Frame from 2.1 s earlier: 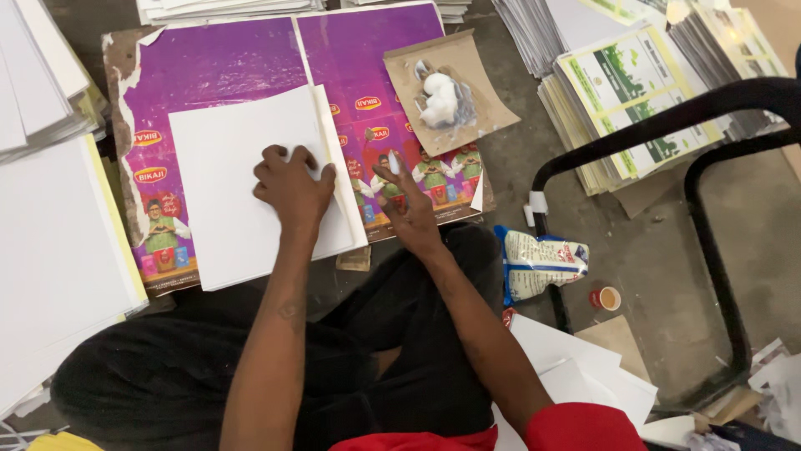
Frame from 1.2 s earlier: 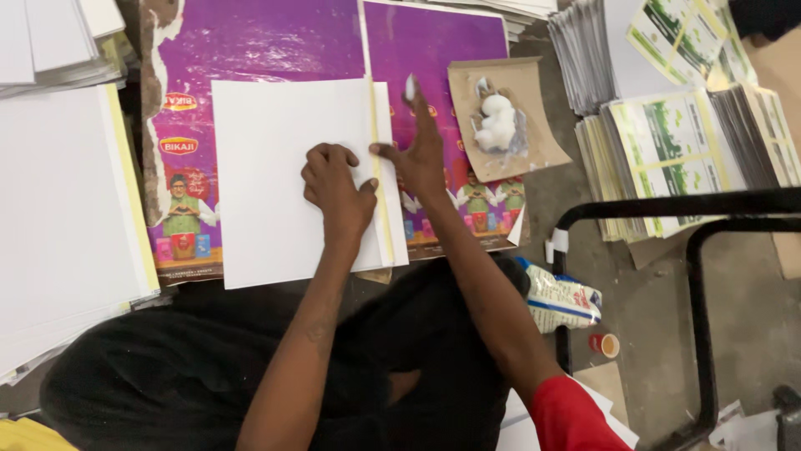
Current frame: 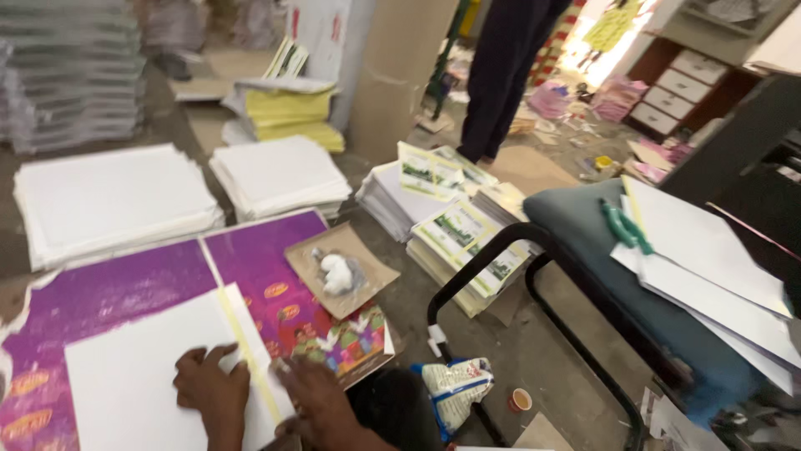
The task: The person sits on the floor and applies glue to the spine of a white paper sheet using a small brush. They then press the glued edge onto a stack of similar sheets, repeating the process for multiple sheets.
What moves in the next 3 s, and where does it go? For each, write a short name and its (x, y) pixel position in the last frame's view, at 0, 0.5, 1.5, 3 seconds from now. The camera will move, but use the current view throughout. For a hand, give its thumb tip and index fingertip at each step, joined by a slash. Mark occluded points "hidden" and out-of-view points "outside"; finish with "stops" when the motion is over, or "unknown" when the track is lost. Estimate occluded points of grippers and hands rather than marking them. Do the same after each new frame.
white paper sheet with yellow edge strip: (169, 382) (172, 368) (171, 364) outside
left hand: (243, 367)/(233, 348) (242, 361)/(232, 347) (135, 364)/(119, 355) (1, 446)/outside
right hand: (282, 433)/(282, 371) (284, 420)/(272, 402) (280, 412)/(271, 402) (301, 394)/(326, 347)

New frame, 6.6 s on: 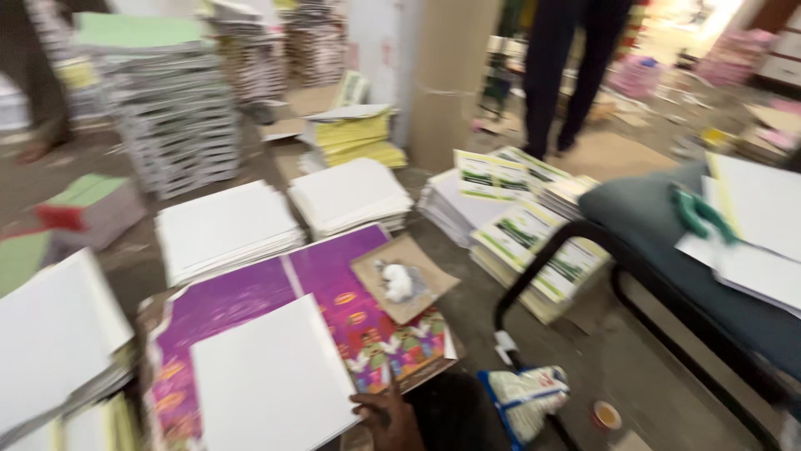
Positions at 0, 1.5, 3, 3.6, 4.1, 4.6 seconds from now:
left hand: (88, 435)/(62, 422) (296, 347)/(288, 341) (294, 354)/(288, 335) (342, 351)/(286, 342) (341, 347)/(286, 345) (333, 349)/(287, 345)
right hand: (361, 407)/(387, 365) (370, 391)/(394, 342) (381, 422)/(347, 394) (391, 392)/(372, 361) (388, 389)/(376, 353) (387, 383)/(377, 348)

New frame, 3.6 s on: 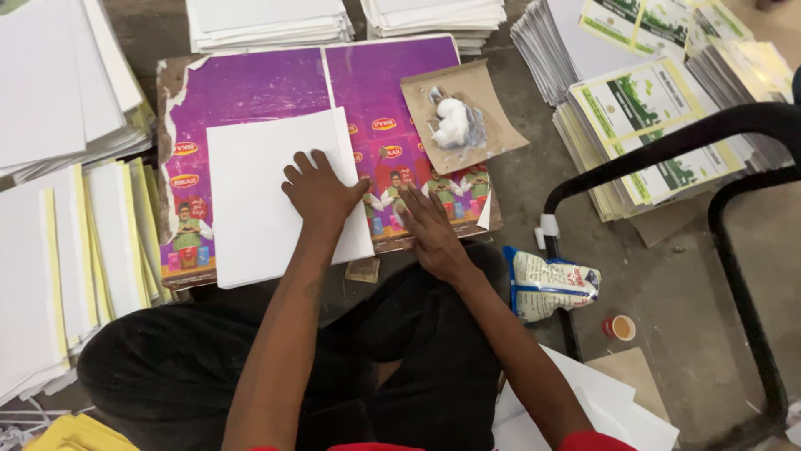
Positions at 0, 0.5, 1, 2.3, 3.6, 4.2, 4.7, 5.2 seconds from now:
white paper sheet with yellow edge strip: (288, 198) (284, 195) (288, 195) (278, 185) (273, 178) (273, 184) (267, 188) (274, 197)
left hand: (368, 181)/(311, 154) (367, 177)/(311, 157) (359, 176)/(312, 157) (350, 168)/(332, 183) (340, 179)/(317, 164) (338, 185)/(334, 172) (344, 183)/(338, 172) (343, 185)/(342, 175)
right hand: (408, 238)/(394, 203) (405, 234)/(401, 195) (406, 228)/(405, 190) (412, 211)/(414, 176) (340, 154)/(368, 85) (346, 157)/(359, 85) (358, 244)/(374, 173) (371, 243)/(356, 223)

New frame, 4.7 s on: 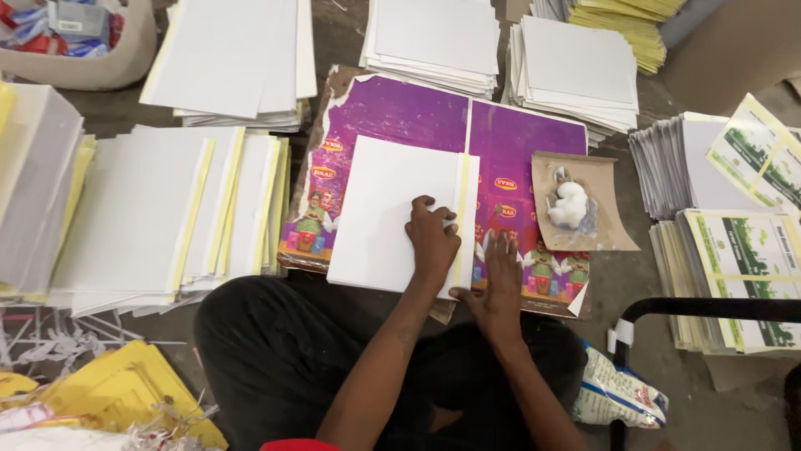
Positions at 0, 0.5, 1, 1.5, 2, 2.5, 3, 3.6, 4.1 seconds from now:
white paper sheet with yellow edge strip: (400, 217) (404, 225) (410, 221) (407, 224) (404, 223) (413, 225) (285, 193) (170, 220) (187, 217)
left hand: (454, 232)/(453, 220) (452, 232)/(454, 224) (446, 232)/(457, 220) (445, 233)/(455, 222) (436, 223)/(441, 208) (371, 230)/(345, 219) (221, 180)/(208, 160) (184, 193)/(161, 169) (461, 221)/(461, 212)
right hand: (453, 292)/(496, 235) (465, 295)/(462, 273) (472, 285)/(473, 253) (480, 176)/(478, 146) (510, 210)/(542, 188) (525, 263)/(571, 249) (523, 260)/(568, 248) (513, 257)/(547, 239) (507, 262)/(522, 231)

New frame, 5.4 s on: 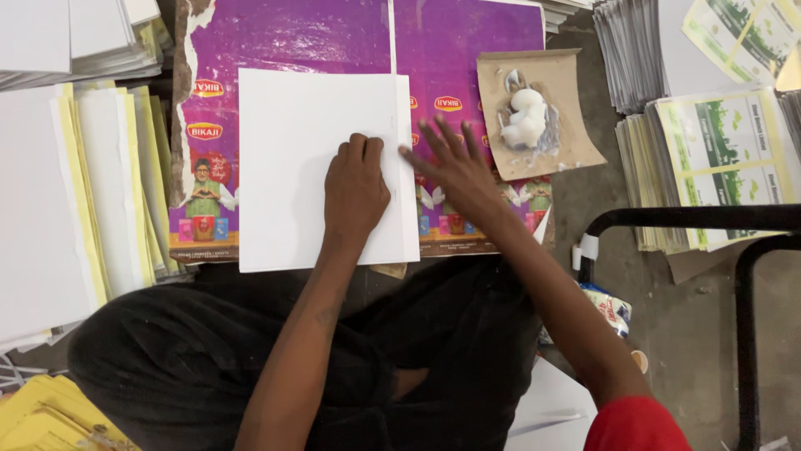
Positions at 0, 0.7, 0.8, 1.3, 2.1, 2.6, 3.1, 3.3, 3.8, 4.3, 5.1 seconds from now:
left hand: (372, 169)/(377, 145) (416, 180)/(371, 154) (418, 186)/(369, 153) (396, 177)/(377, 169) (398, 176)/(374, 157) (390, 180)/(390, 152) (392, 178)/(389, 155) (393, 177)/(392, 156) (392, 173)/(390, 154) (389, 181)/(392, 162) (308, 162)/(260, 133)
right hand: (459, 171)/(403, 150) (439, 280)/(407, 271) (449, 272)/(422, 259) (466, 263)/(443, 241) (393, 154)/(434, 82) (385, 87)/(413, 6) (399, 193)/(434, 126) (396, 237)/(433, 168) (400, 270)/(408, 213) (417, 262)/(488, 220) (446, 252)/(514, 221)

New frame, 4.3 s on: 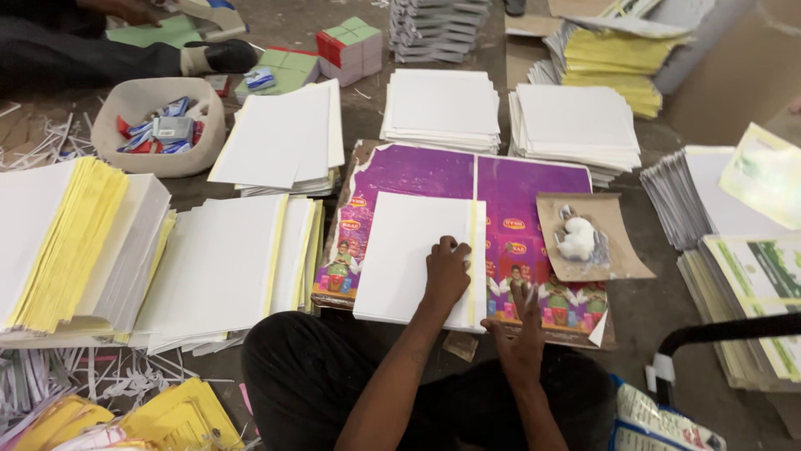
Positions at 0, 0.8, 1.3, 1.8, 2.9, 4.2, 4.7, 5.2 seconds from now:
white paper sheet with yellow edge strip: (418, 261) (421, 260) (398, 251) (237, 263) (242, 268) (242, 268) (242, 268) hidden
left hand: (466, 267)/(469, 253) (409, 250)/(381, 230) (359, 236)/(336, 217) (194, 266)/(177, 257) (381, 245)/(381, 227) (442, 251)/(450, 233) (442, 251)/(450, 236) (469, 273)/(426, 235)
right hand: (485, 319)/(539, 281) (507, 309)/(560, 283) (513, 306)/(565, 284) (509, 301)/(556, 278) (613, 222)/(588, 211) (498, 214)/(474, 195) (504, 309)/(465, 289) (510, 336)/(487, 301)

